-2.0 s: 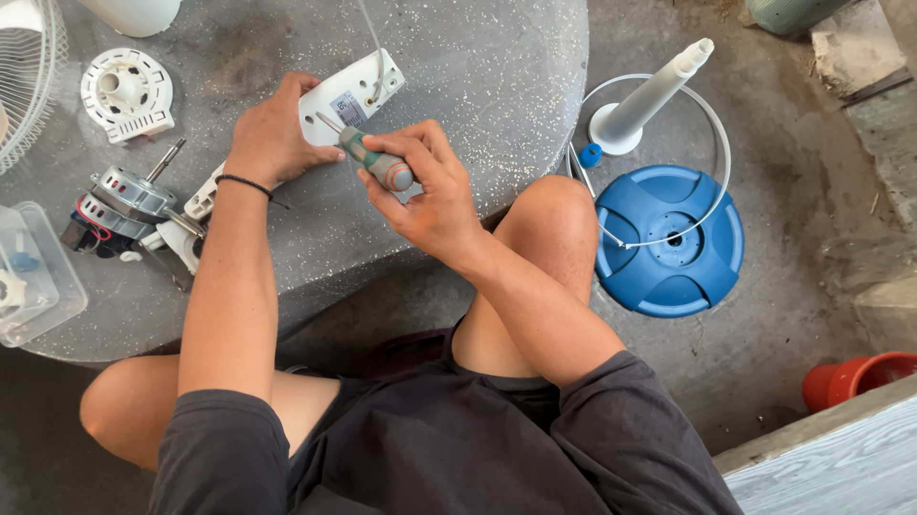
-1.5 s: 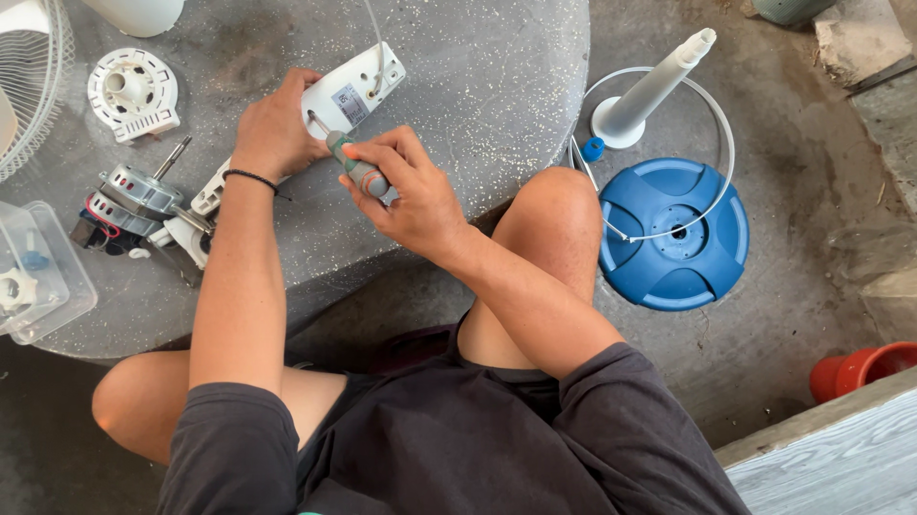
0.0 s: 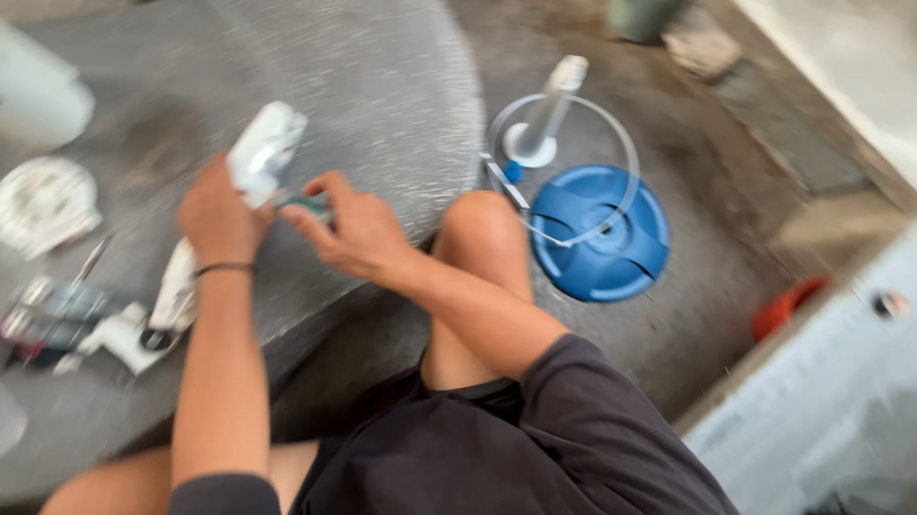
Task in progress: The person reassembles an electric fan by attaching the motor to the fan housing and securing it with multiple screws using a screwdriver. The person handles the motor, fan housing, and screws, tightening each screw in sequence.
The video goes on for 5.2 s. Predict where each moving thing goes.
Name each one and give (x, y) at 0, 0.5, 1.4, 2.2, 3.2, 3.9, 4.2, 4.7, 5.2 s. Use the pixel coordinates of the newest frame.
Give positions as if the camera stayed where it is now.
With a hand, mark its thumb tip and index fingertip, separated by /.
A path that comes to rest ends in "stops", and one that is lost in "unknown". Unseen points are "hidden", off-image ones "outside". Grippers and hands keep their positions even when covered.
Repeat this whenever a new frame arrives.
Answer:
green and gray screwdriver: (298, 205) (288, 202) (276, 209) (275, 206) (267, 216) (266, 210) (258, 211) stops
left hand: (275, 199)/(229, 160) (264, 205)/(221, 176) (269, 198)/(213, 163) (272, 206)/(216, 166) (269, 209)/(215, 173) (272, 207)/(215, 168) (271, 207)/(212, 167) (270, 208)/(211, 164) (264, 229)/(216, 170)
right hand: (292, 216)/(313, 195) (308, 226)/(295, 211) (278, 223)/(290, 192) (279, 213)/(316, 212) (276, 215)/(320, 229) (282, 216)/(290, 198) (270, 218)/(282, 186) (278, 221)/(280, 188) (272, 223)/(277, 191)

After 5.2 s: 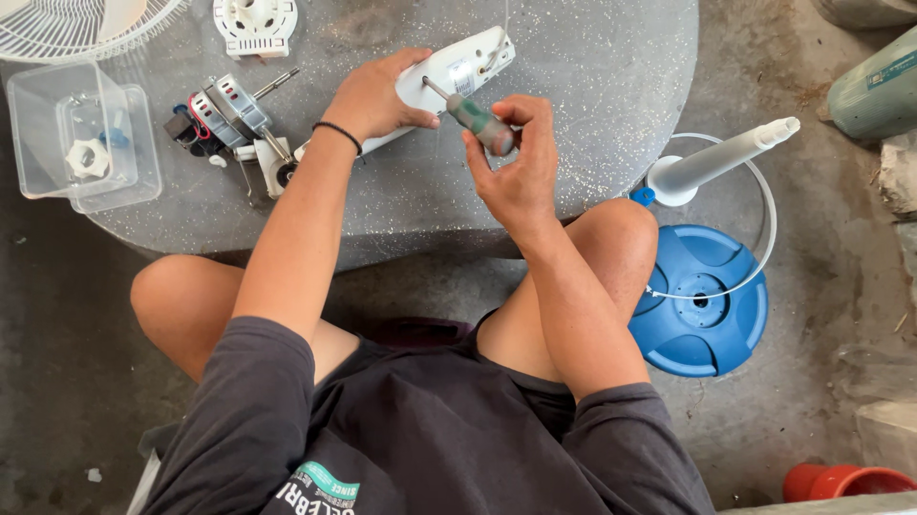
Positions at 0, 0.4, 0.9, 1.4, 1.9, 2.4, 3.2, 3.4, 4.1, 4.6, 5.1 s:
green and gray screwdriver: (467, 113) (451, 83) (444, 84) (435, 83) (439, 84) (429, 79) (427, 77) (442, 84) (446, 80) (486, 46) (487, 45)
long white fan housing: (410, 97) (406, 93) (401, 98) (401, 99) (399, 96) (399, 96) (400, 94) (401, 92) (401, 92) (397, 99) (389, 92)
small metal screw: hidden hidden hidden hidden hidden hidden hidden hidden hidden (401, 39) (380, 52)
left hand: (434, 130)/(424, 54) (427, 125)/(424, 46) (418, 127)/(422, 53) (422, 130)/(421, 54) (424, 126)/(418, 47) (424, 127)/(419, 48) (426, 125)/(418, 49) (428, 126)/(417, 49) (427, 126)/(418, 49) (434, 127)/(402, 35) (405, 82)/(396, 42)
right hand: (471, 130)/(501, 104) (431, 88)/(460, 67) (419, 82)/(460, 55) (449, 108)/(453, 81) (444, 105)/(457, 77) (450, 109)/(442, 90) (455, 108)/(433, 83) (434, 107)/(461, 53) (445, 86)/(463, 72) (511, 36)/(537, 30) (524, 23)/(549, 21)

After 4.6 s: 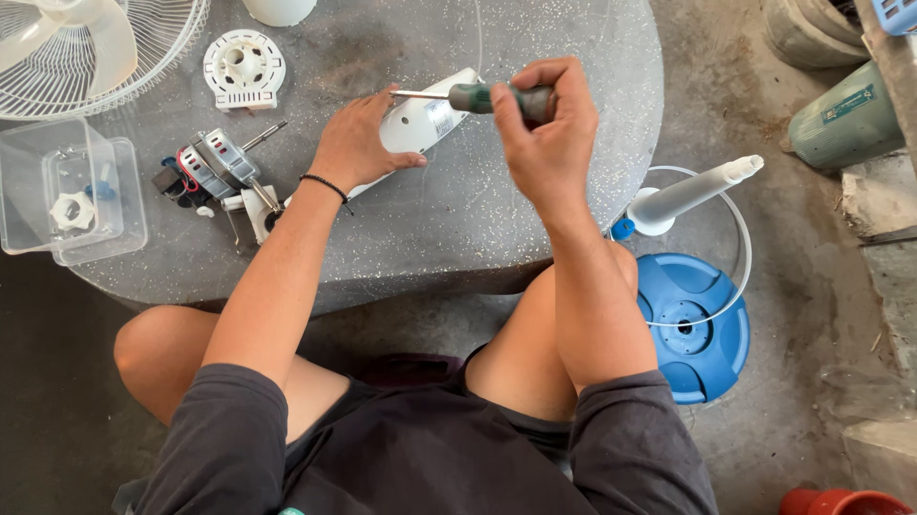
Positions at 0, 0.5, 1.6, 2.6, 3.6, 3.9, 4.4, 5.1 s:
green and gray screwdriver: (474, 99) (475, 97) (478, 107) (487, 113) (472, 128) (461, 137) (455, 145) (454, 139)
long white fan housing: (387, 142) (379, 135) (379, 135) (379, 135) (397, 125) stops
small metal screw: (394, 93) (373, 104) hidden hidden hidden hidden hidden hidden
left hand: (424, 167)/(392, 84) (396, 129)/(387, 93) (17, 216)/outside (326, 170)/(304, 126) (417, 156)/(393, 98) stops
right hand: (497, 90)/(521, 84) (509, 77)/(532, 76) (509, 78)/(529, 86) (498, 78)/(526, 82) (450, 123)/(486, 117) (436, 137)/(469, 126) (436, 145)/(473, 142) (434, 131)/(477, 146)

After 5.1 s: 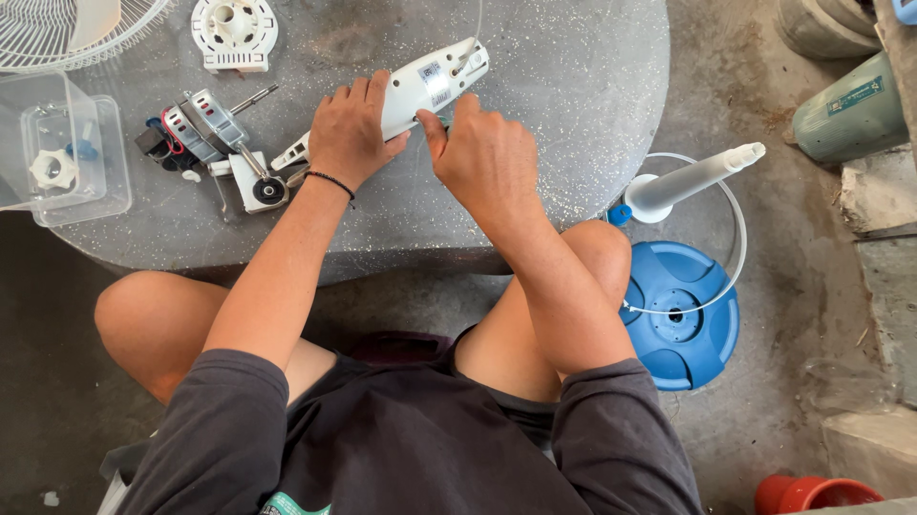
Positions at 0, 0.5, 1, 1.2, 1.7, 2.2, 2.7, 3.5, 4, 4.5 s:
right hand: (420, 117)/(465, 134) (428, 139)/(437, 101) (417, 115)/(457, 78) (431, 127)/(448, 87) (427, 114)/(460, 86) (424, 113)/(458, 84) (422, 123)/(458, 87) (423, 129)/(452, 82) (417, 123)/(462, 87) (451, 125)/(458, 94)

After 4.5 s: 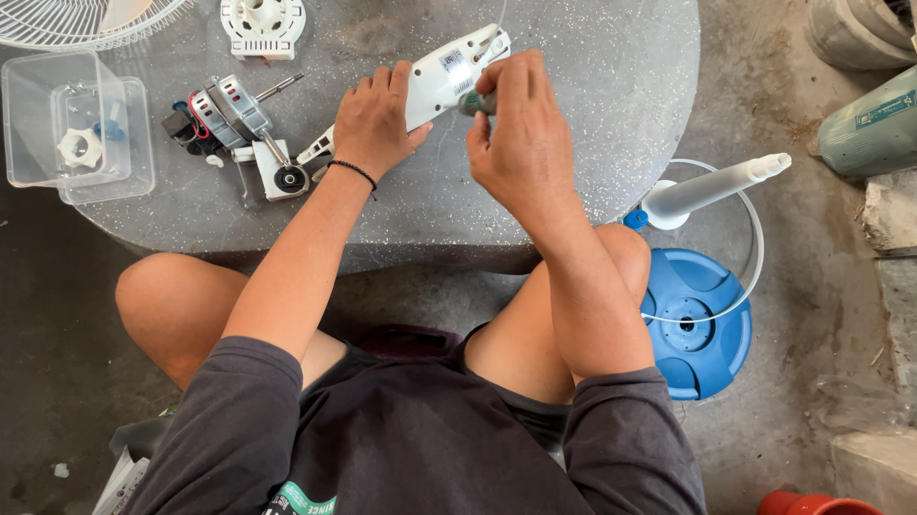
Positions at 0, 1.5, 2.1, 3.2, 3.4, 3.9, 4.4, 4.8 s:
green and gray screwdriver: (474, 103) (481, 110) (481, 116) (487, 114) (491, 171) (477, 158) (469, 158) (469, 154)
long white fan housing: (407, 94) (409, 97) (409, 98) (393, 95) (390, 105) (403, 101) (399, 100) (396, 101)
right hand: (482, 118)/(493, 87) (451, 109)/(492, 77) (454, 110)/(495, 93) (491, 124)/(525, 126) (484, 169)/(520, 173) (459, 164)/(500, 167) (448, 164)/(491, 168) (450, 162)/(493, 167)

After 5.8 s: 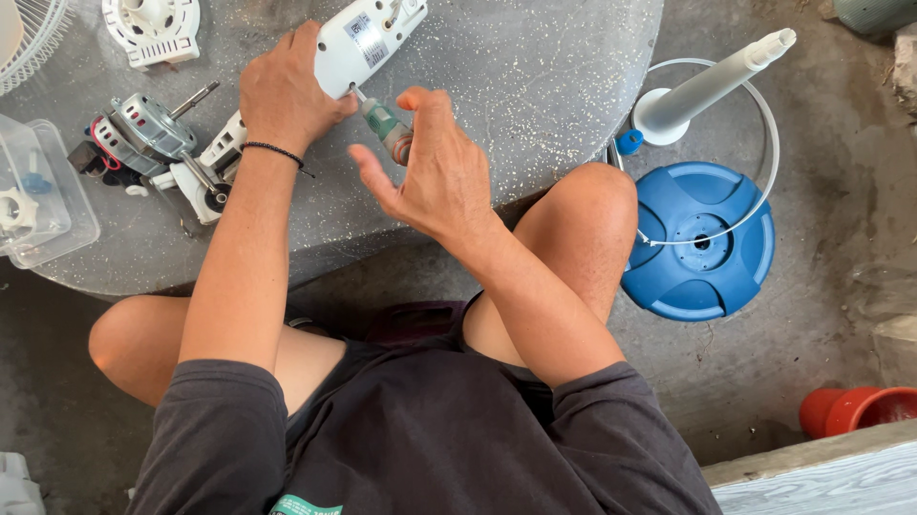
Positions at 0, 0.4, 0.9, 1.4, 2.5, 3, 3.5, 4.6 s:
green and gray screwdriver: (384, 124) (385, 128) (388, 123) (411, 101) (444, 100) (449, 101) (446, 78) (459, 61)
long white fan housing: (321, 76) (320, 77) (320, 76) (318, 79) (299, 90) (299, 90) (299, 90) (324, 75)
left hand: (347, 95)/(315, 32) (346, 95)/(315, 33) (348, 97)/(315, 36) (360, 105)/(304, 12) unknown
right hand: (362, 150)/(406, 106) (360, 152)/(408, 115) (380, 137)/(408, 117) (427, 107)/(459, 91) (479, 100)/(506, 92) (487, 104)/(510, 99) (473, 80)/(485, 75) (453, 73)/(476, 52)

